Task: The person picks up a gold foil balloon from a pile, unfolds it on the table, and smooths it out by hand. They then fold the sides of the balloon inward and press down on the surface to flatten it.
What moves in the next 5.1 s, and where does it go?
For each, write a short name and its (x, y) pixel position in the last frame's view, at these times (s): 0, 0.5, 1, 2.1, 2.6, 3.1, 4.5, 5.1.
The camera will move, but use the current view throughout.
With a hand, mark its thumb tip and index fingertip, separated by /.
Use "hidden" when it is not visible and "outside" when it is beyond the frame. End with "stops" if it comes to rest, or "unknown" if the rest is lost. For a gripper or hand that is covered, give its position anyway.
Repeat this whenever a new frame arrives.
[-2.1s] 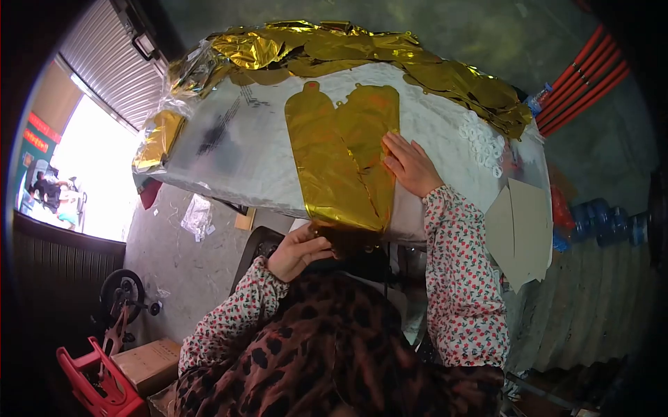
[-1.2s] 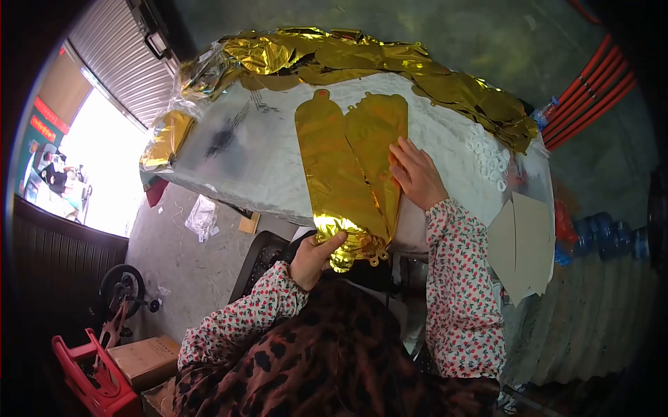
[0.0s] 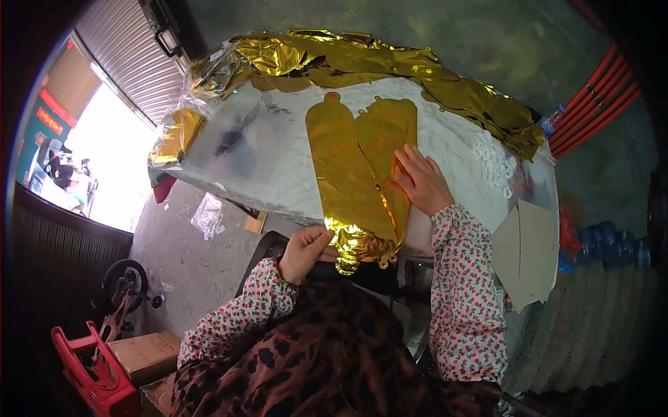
gold foil balloon: (361, 179) (363, 177) (364, 175) (368, 179) (374, 180) stops
left hand: (329, 233)/(336, 240) (305, 177)/(306, 173) (322, 141)/(323, 133) (354, 134)/(349, 118) (363, 151)/(362, 143) (362, 160)/(368, 148) (363, 164)/(364, 138) (362, 164)/(363, 137)

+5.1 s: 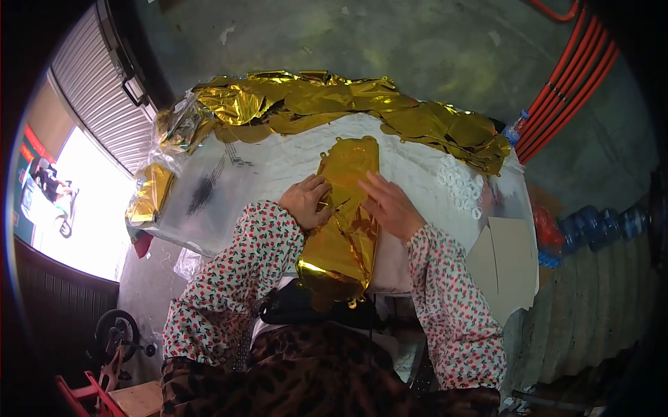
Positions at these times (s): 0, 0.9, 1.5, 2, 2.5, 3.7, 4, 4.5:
left hand: (328, 211)/(326, 183) (327, 212)/(327, 183) (305, 238)/(298, 231) (304, 239)/(294, 248) (304, 256)/(296, 250) (308, 192)/(307, 182) (304, 179)/(301, 170) (307, 177)/(305, 167)
right hand: (364, 203)/(362, 181) (341, 183)/(340, 161) (340, 182)/(341, 159) unknown

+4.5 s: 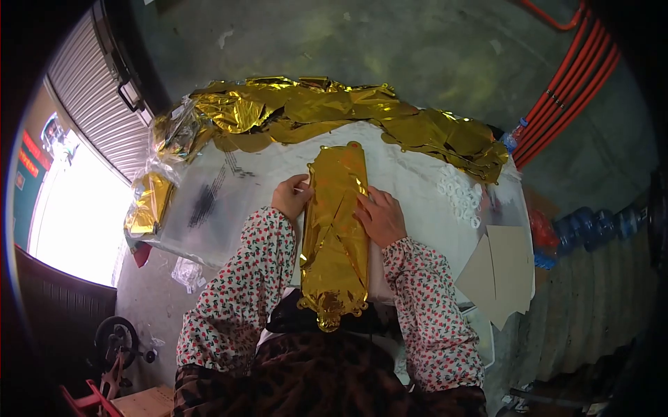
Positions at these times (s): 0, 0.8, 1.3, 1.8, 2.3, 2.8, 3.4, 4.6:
left hand: (309, 189)/(306, 178) (312, 189)/(307, 179) (313, 188)/(308, 178) (316, 190)/(313, 175) (323, 192)/(315, 176) (323, 197)/(320, 180) (323, 202)/(323, 185) (324, 206)/(321, 191)
right hand: (358, 211)/(361, 194) (354, 187)/(361, 196) (357, 186)/(363, 191) (359, 182)/(363, 184) (366, 220)/(372, 213) (373, 216)/(375, 208) (370, 217)/(371, 207) (376, 202)/(376, 193)

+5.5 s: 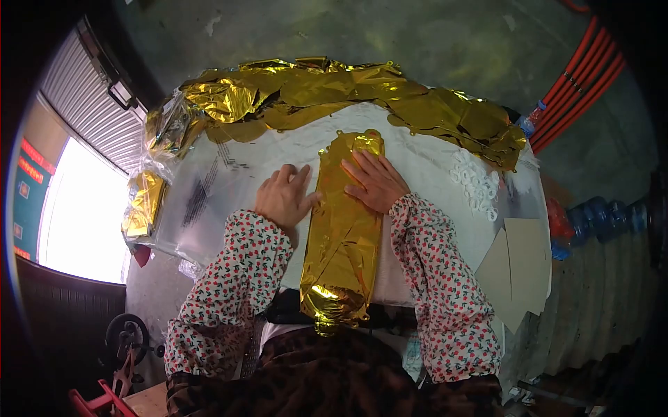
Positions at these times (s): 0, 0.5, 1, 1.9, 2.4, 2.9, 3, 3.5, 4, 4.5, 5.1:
left hand: (315, 197)/(310, 169) (319, 204)/(321, 179) (319, 204)/(322, 179) (309, 292)/(319, 261) (294, 317)/(308, 293) (357, 322)/(362, 293) (354, 324)/(361, 295) (316, 237)/(321, 207) (313, 240)/(320, 209) (321, 211)/(323, 181) (322, 210)/(321, 180)

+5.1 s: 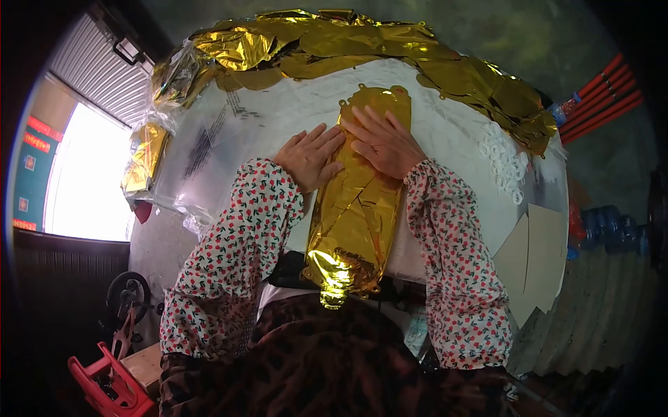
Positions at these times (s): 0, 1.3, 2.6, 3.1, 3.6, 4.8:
left hand: (338, 166)/(339, 134) (302, 244)/(318, 257) (351, 137)/(352, 133) (368, 165)/(372, 151) (371, 168)/(379, 149) (374, 172)/(382, 152)
right hand: (354, 147)/(347, 119) (353, 151)/(347, 124) (357, 147)/(353, 122) (409, 158)/(409, 145) (390, 203)/(390, 176) (371, 285)/(378, 234)

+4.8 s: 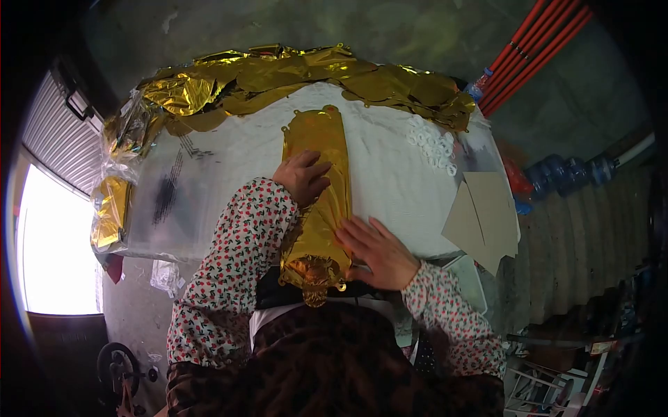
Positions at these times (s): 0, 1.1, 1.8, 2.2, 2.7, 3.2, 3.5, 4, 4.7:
left hand: (323, 181)/(326, 163) (323, 181)/(326, 161) (327, 177)/(334, 151) (327, 178)/(335, 153) (328, 179)/(334, 154) (331, 179)/(336, 154) stops
right hand: (348, 274)/(341, 228) (347, 173)/(342, 154) (347, 175)/(342, 156) (350, 205)/(344, 175) (363, 268)/(351, 236) (331, 124)/(322, 118) (323, 108)/(312, 106) (316, 132)/(319, 106) (306, 131)/(324, 98)

